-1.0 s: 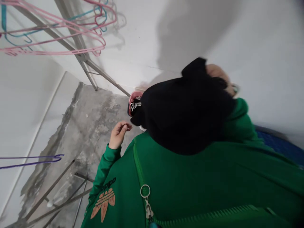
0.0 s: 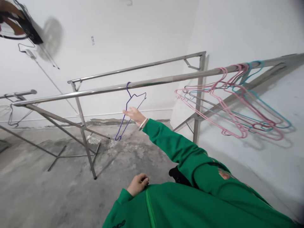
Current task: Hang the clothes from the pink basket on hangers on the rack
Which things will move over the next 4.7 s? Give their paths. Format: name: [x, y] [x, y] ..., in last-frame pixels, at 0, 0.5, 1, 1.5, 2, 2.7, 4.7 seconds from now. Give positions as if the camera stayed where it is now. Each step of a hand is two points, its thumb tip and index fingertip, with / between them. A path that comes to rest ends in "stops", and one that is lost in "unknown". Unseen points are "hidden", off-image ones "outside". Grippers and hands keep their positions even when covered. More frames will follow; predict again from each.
black buttoned top with flower decoration: [180, 176] [180, 176] [180, 176] [180, 176] [212, 172] [206, 209] [120, 170]
purple hanger: [130, 111] [182, 107] [225, 95] [207, 130] stops
left hand: [149, 180]/[148, 183] [145, 179]/[142, 184] [152, 192]/[149, 196] [156, 204]/[155, 207] [157, 217]/[157, 223] [197, 209]/[188, 187] [99, 158]/[101, 160]
right hand: [123, 112]/[126, 109] [187, 103]/[185, 98] [226, 103]/[221, 99] unknown

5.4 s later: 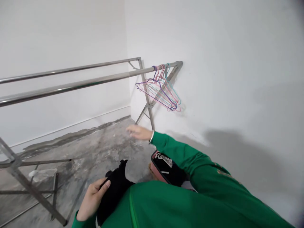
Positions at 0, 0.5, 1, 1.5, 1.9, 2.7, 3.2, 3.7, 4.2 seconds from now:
black buttoned top with flower decoration: [114, 190] [117, 191] [106, 189] [100, 181] [109, 176] [117, 155] [114, 165] [123, 160] [127, 159]
purple hanger: [156, 91] [153, 88] [138, 113] [134, 167] [115, 180] [124, 149] [122, 149] [125, 154] [127, 145]
left hand: [112, 179]/[115, 175] [114, 179]/[118, 177] [99, 167]/[100, 163] [99, 158]/[101, 154] [88, 155]/[89, 154] [72, 161]/[71, 155] [84, 155]/[86, 154] [105, 153]/[104, 147] [98, 154]/[95, 151]
right hand: [130, 132]/[127, 128] [161, 92]/[161, 91] [147, 120]/[148, 116] [139, 147]/[139, 146] [117, 164]/[119, 163] [125, 136]/[127, 138] [125, 137]/[127, 139] [124, 144]/[124, 148] [141, 141]/[138, 137]

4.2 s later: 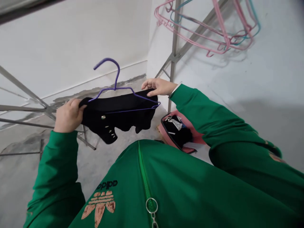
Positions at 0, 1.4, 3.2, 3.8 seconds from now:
black buttoned top with flower decoration: [121, 114] [119, 119] [90, 124] [37, 131]
purple hanger: [119, 96] [104, 91] [57, 106] outside
left hand: [86, 105]/[86, 103] [54, 112]/[58, 98] [33, 133]/[32, 127] [76, 160]/[78, 155]
right hand: [143, 95]/[141, 91] [142, 92]/[142, 96] [78, 102]/[85, 106] outside/[6, 117]

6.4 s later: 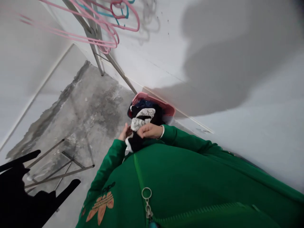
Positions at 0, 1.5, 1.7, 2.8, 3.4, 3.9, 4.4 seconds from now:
black top with white lace collar: [142, 125] hidden [108, 129] [47, 203] [49, 200] [83, 159] [102, 156]
left hand: [134, 124]/[137, 126] [105, 152]/[84, 139] [84, 146]/[78, 140] outside outside [59, 192]/[53, 190] [92, 174]/[93, 172]

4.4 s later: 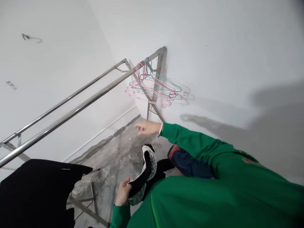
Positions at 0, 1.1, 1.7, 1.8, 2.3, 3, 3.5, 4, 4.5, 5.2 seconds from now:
black top with white lace collar: [145, 172] [127, 178] [128, 181] [133, 182] [146, 174] [131, 183] [137, 175] [150, 168] [148, 172] [148, 176]
light pink hanger: hidden [153, 146] [149, 174] [145, 172] [139, 154] [126, 155] [129, 164] [135, 166] [132, 171] [133, 173]
left hand: [134, 184]/[134, 185] [101, 177]/[99, 174] [110, 174]/[110, 166] [121, 171]/[121, 162] [126, 167]/[126, 167] [116, 174]/[115, 173] [117, 181]/[115, 180] [128, 172]/[130, 171] [127, 179]/[127, 180] [128, 179]/[128, 179]
right hand: [140, 132]/[136, 127] [154, 145]/[150, 142] [148, 170]/[143, 173] [142, 169]/[138, 172] [141, 150]/[140, 147] [152, 160]/[150, 157] [153, 151]/[151, 151] [163, 148]/[152, 135] [162, 146]/[155, 143] [159, 151]/[153, 151]

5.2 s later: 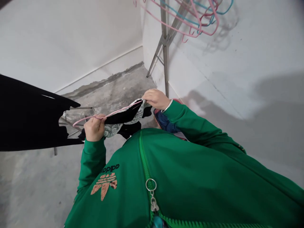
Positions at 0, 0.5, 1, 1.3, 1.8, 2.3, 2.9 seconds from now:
black top with white lace collar: [126, 119] [124, 120] [124, 121] [126, 118] [119, 120] [81, 126] [27, 129]
light pink hanger: [112, 114] [113, 110] [113, 108] [114, 105] [111, 107] [49, 107] outside
left hand: [105, 117]/[106, 117] [98, 124]/[98, 112] [100, 122]/[100, 116] [101, 118]/[100, 112] [91, 114]/[93, 114] [63, 132]/[56, 128] [71, 158]/[73, 155]
right hand: [145, 101]/[139, 100] [140, 99]/[137, 100] [141, 97]/[135, 97] [141, 96]/[136, 97] [138, 110]/[134, 108] [71, 115]/[77, 115] [1, 120]/[8, 121]

